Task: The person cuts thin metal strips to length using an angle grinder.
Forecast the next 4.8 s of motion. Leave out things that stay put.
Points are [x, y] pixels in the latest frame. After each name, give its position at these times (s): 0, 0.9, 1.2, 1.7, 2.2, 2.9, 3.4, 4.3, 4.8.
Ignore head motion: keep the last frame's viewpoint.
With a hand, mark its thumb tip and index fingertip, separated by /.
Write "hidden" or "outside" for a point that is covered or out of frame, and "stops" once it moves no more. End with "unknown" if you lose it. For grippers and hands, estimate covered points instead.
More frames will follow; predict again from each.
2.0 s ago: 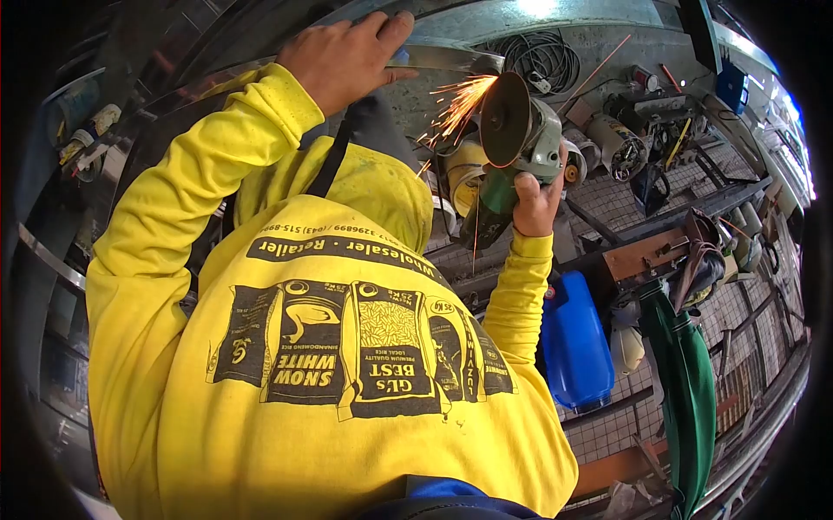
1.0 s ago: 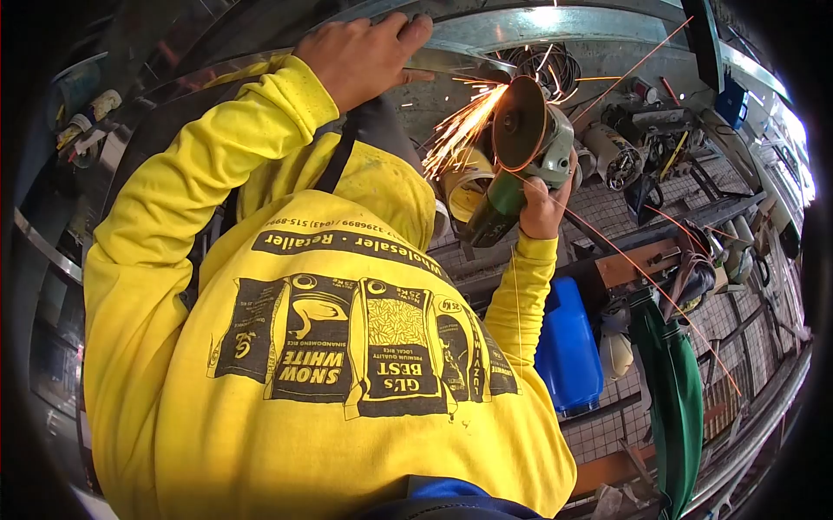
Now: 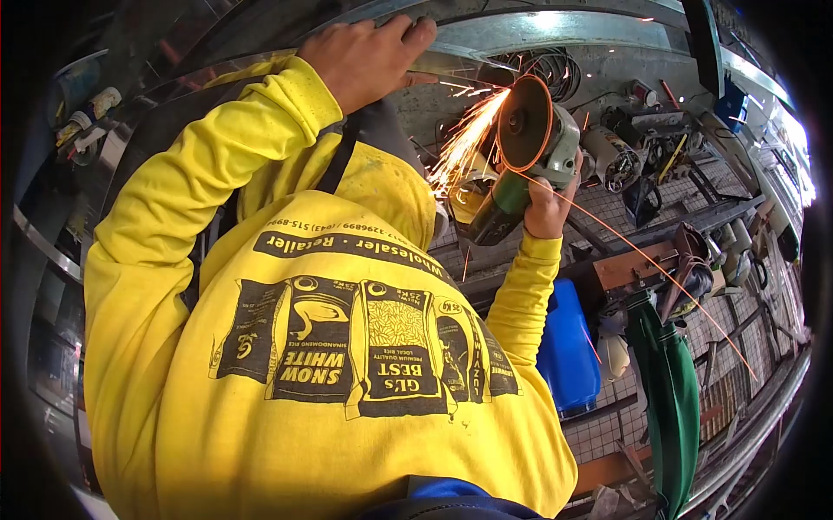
left hand: [422, 78]/[423, 24] [423, 77]/[422, 25] [424, 77]/[422, 26] [423, 76]/[421, 27] [423, 77]/[421, 27] [422, 76]/[420, 27] [424, 75]/[419, 27] [423, 76]/[413, 22] [429, 74]/[401, 27]

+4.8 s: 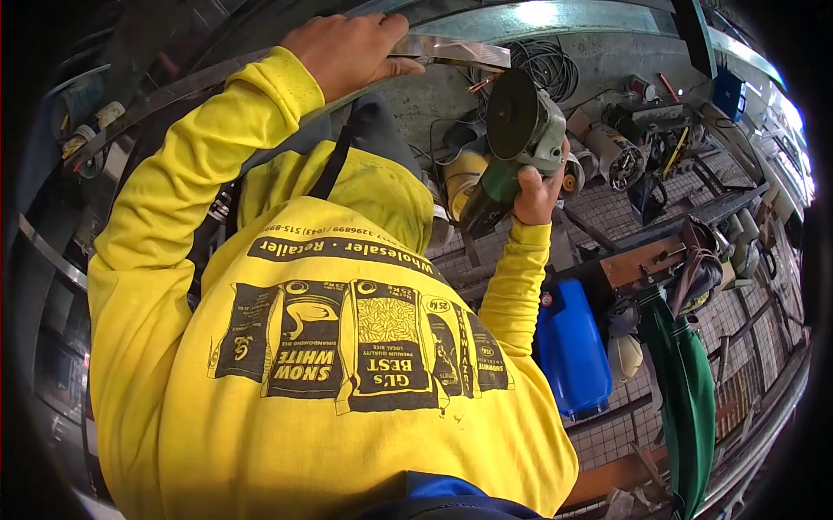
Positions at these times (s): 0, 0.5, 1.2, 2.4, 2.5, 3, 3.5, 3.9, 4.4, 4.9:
right hand: [528, 170]/[549, 122] [535, 171]/[552, 120] [537, 170]/[555, 120] [536, 166]/[560, 119] [537, 166]/[560, 118] [538, 161]/[562, 117] stops

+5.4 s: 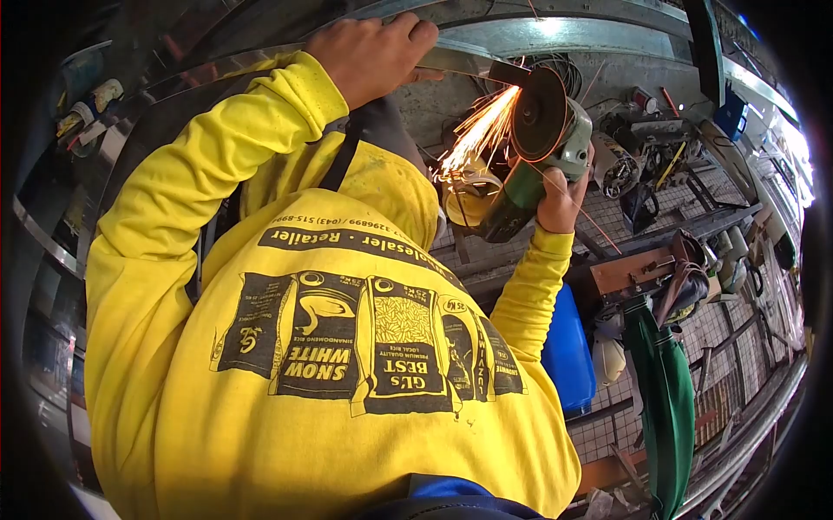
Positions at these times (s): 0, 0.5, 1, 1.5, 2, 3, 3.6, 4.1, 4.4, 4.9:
green angle grinder: [541, 148] [544, 146] [544, 145] [555, 149] [534, 173] [529, 165] stops
left hand: [430, 73]/[414, 32] [431, 74]/[412, 34] [431, 75]/[409, 35] [437, 77]/[425, 33] [425, 81]/[422, 33] [428, 81]/[427, 19] [429, 81]/[424, 20] [428, 79]/[423, 23] [426, 80]/[417, 28] [426, 79]/[413, 31]
right hand: [549, 167]/[572, 127] [555, 167]/[576, 125] [552, 164]/[576, 125] [569, 175]/[576, 128] [543, 198]/[557, 149] [535, 189]/[557, 140] stops

